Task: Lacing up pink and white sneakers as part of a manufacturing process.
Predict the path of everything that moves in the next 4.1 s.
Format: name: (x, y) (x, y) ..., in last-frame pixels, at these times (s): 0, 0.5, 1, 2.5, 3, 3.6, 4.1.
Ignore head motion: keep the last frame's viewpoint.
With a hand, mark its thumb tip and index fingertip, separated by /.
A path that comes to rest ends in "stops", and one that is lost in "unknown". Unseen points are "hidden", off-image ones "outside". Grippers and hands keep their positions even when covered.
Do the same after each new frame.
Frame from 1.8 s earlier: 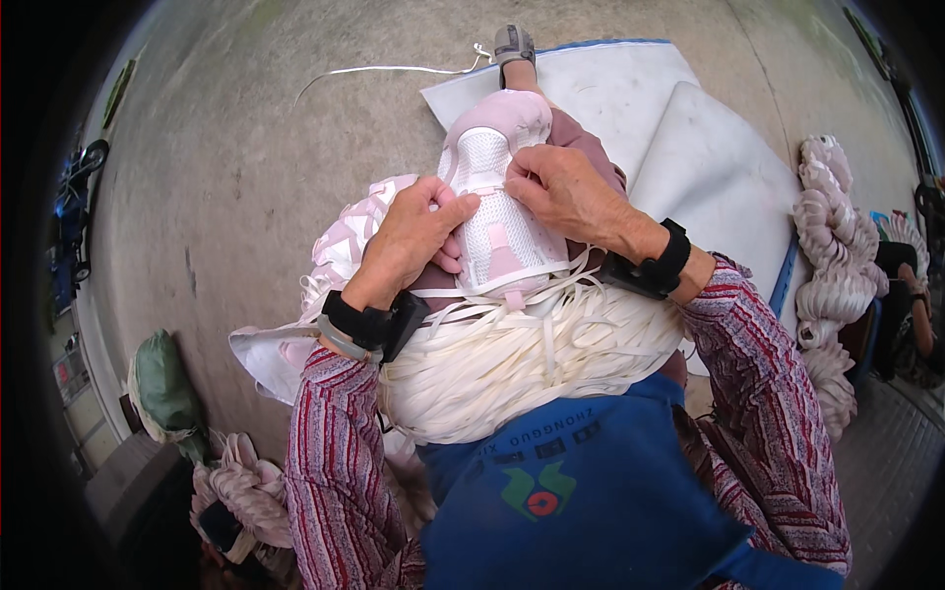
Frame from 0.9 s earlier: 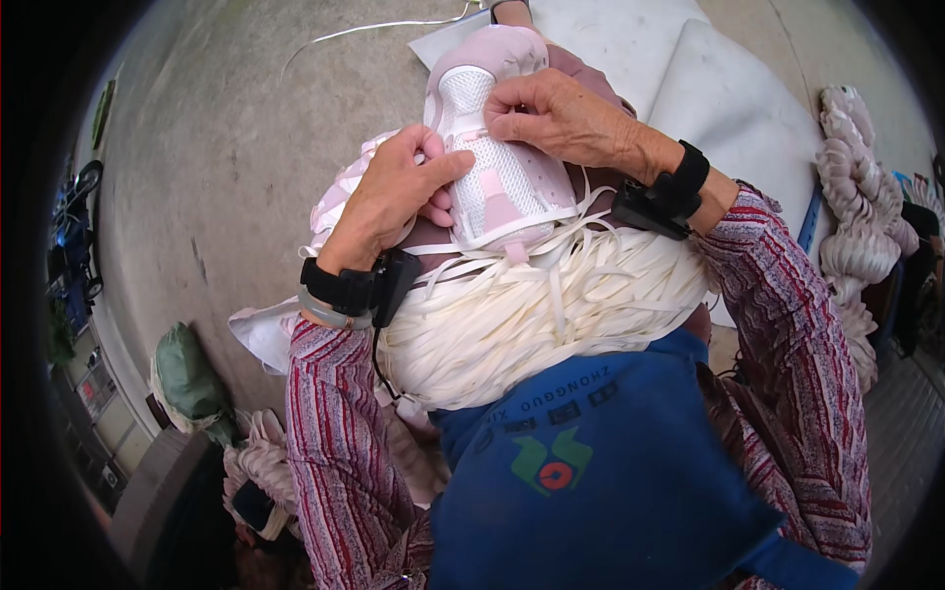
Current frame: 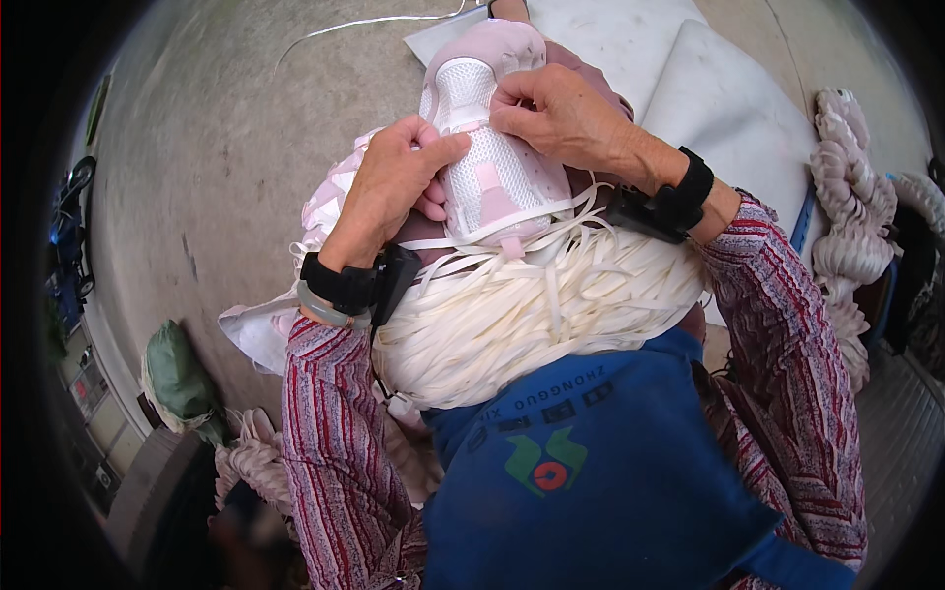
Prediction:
pink and white sneaker upper: (483, 136) (477, 139) (476, 138) (491, 120) (500, 126) (488, 130) (483, 133)
flat white shoelace: (505, 220) (501, 223) (502, 221) (524, 202) (527, 206) (513, 211) (513, 217)
left hand: (466, 138)/(441, 156) (466, 138)/(439, 157) (466, 135)/(439, 157) (474, 131)/(472, 106) (475, 135)/(477, 106) (460, 141)/(461, 119) (463, 139)/(451, 130)

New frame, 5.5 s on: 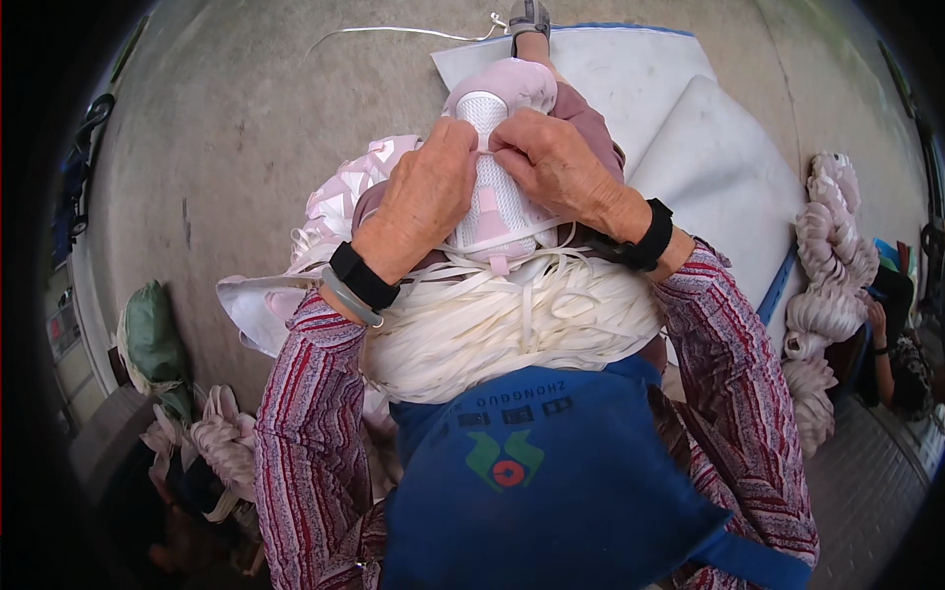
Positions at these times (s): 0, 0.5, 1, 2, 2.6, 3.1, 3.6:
pink and white sneaker upper: (489, 159) (485, 161) (485, 161) (482, 147) (496, 133) (506, 134) (521, 139)
flat white shoelace: (505, 237) (505, 238) (502, 241) (443, 253) (442, 223) (447, 224) (435, 231)
left hand: (472, 156)/(467, 145) (456, 168)/(446, 159) (458, 164)/(446, 162) (461, 158)/(461, 149) (460, 149)/(461, 135) (443, 157)/(440, 155) (403, 151)/(403, 137)
right hand: (500, 152)/(499, 145) (496, 148)/(498, 141) (495, 152)/(499, 147) (494, 159)/(500, 147) (504, 147)/(508, 133) (469, 158)/(467, 146) (410, 209)/(415, 206)

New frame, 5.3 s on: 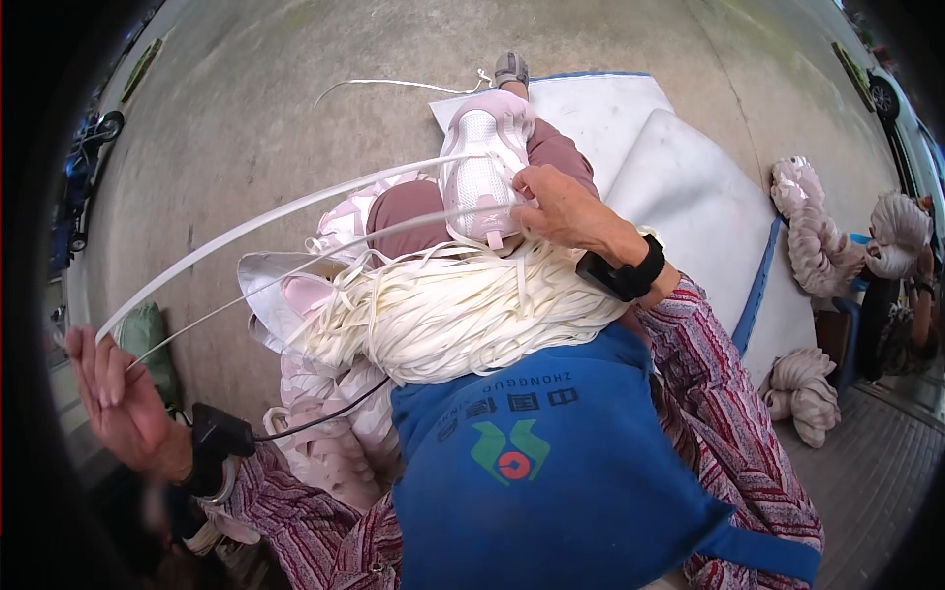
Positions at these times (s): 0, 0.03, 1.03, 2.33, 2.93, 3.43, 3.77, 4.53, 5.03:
flat white shoelace: (295, 205) (293, 207) (474, 167) (492, 155) (489, 164) (486, 163) (481, 165) stops
left hand: (83, 347)/(83, 331) (78, 376)/(75, 362) (442, 188)/(459, 194) (370, 168)/(378, 176) (437, 177)/(430, 181) (432, 174)/(429, 179) (445, 160)/(445, 167) (446, 163)/(440, 172) (454, 166)/(446, 174)
right hand: (518, 206)/(520, 182) (518, 209)/(520, 184) (500, 179)/(484, 151) (552, 146)/(548, 137) (547, 186)/(550, 175) (547, 183)/(553, 184) (519, 157)/(524, 162) (506, 156)/(511, 153) (503, 158)/(510, 162)

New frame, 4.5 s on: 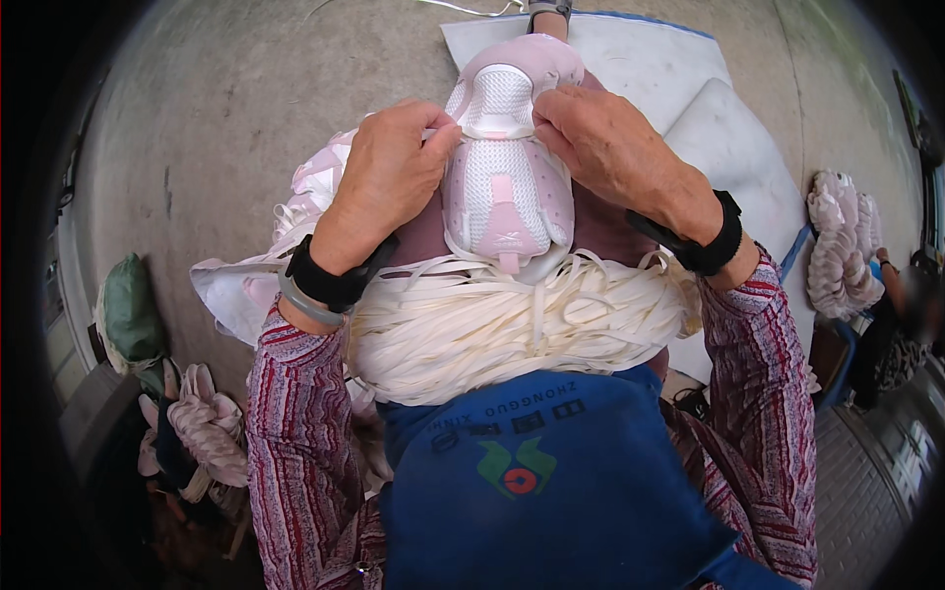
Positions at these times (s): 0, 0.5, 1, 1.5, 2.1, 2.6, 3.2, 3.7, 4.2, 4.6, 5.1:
pink and white sneaker upper: (505, 150) (506, 150) (506, 146) (513, 130) (512, 131) (522, 128) (516, 125) (512, 122) (518, 123) (520, 123) (522, 116)
flat white shoelace: (499, 134) (500, 136) (503, 133) (509, 120) (512, 126) (520, 131) (484, 119) (486, 122) (493, 125) (493, 125) (488, 114)
left hand: (454, 127)/(445, 135) (465, 131)/(452, 138) (462, 135)/(450, 130) (502, 141)/(470, 111) (518, 143)/(487, 125) (520, 147)/(503, 139) (491, 137)/(483, 122) (479, 141)/(483, 107) (489, 145)/(482, 114) (496, 140)/(481, 114) (500, 140)/(488, 122)
right hand: (543, 128)/(549, 122) (537, 129)/(546, 133) (550, 180)/(558, 127) (535, 163)/(551, 134) (550, 157)/(545, 129) (558, 164)/(542, 146) (507, 140)/(509, 135) (494, 136)/(507, 129) (492, 136)/(511, 134) stops

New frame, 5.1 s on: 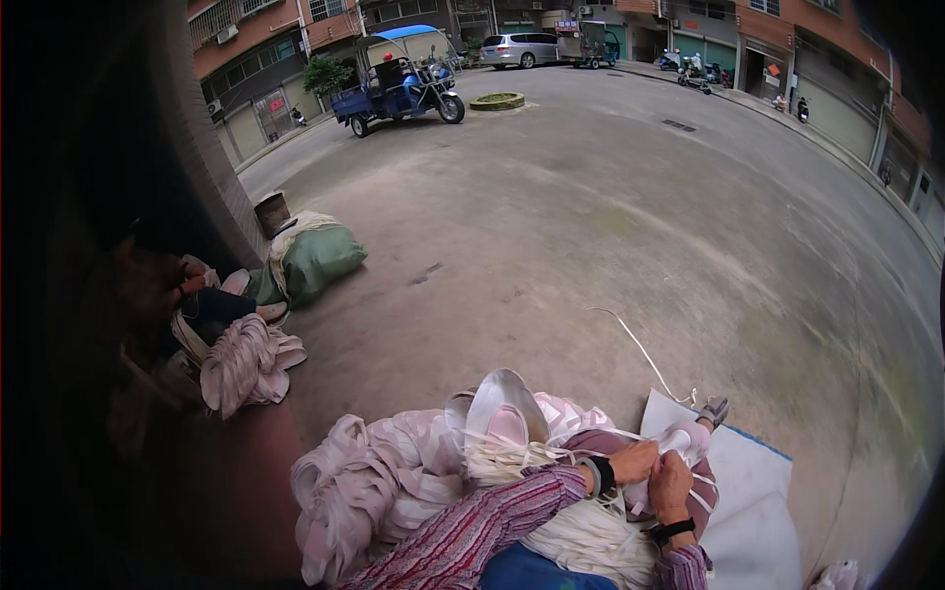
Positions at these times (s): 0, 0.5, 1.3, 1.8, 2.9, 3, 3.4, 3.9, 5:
flat white shoelace: (656, 450) (658, 455) (659, 454) (660, 452) (648, 455) (646, 455) (646, 453) (659, 478) (734, 553)
left hand: (650, 465)/(651, 454) (650, 465)/(650, 451) (655, 458)/(652, 448) (645, 465)/(649, 457) (639, 459)/(649, 449) (638, 459)/(648, 448) (636, 457)/(642, 446) (624, 502)/(643, 460) (692, 470)/(696, 488)
right hand: (654, 459)/(662, 465) (655, 462)/(664, 471) (661, 457)/(666, 468) (657, 459)/(665, 464) (649, 461)/(655, 464) (648, 463)/(656, 465) (648, 461)/(655, 462) (662, 497)/(666, 505) unknown

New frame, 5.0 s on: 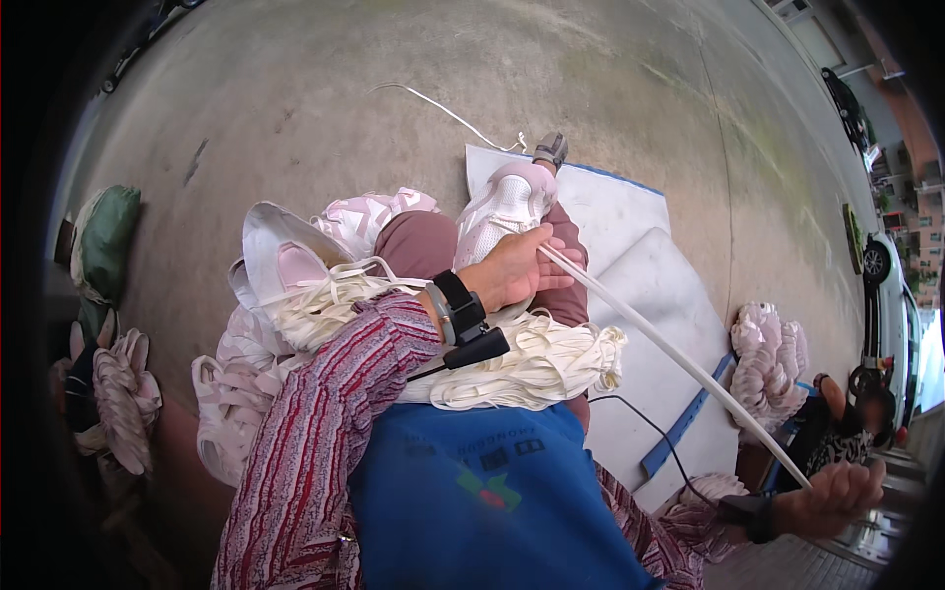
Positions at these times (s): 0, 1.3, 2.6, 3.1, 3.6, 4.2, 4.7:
flat white shoelace: (650, 330) (507, 260) (497, 254) (482, 245) (492, 253) (492, 257) (486, 250)
left hand: (544, 225)/(560, 246) (485, 215)/(479, 210) (501, 267)/(494, 279) (479, 266)/(467, 285) (474, 265)/(445, 279) (467, 279)/(450, 286) (459, 276)/(438, 285)
right hand: (875, 474)/(863, 481) (492, 279)/(478, 291) (525, 236)/(529, 238) (518, 219)/(525, 219) (526, 228)/(531, 223) (527, 229)/(529, 229) (526, 236)/(534, 239)

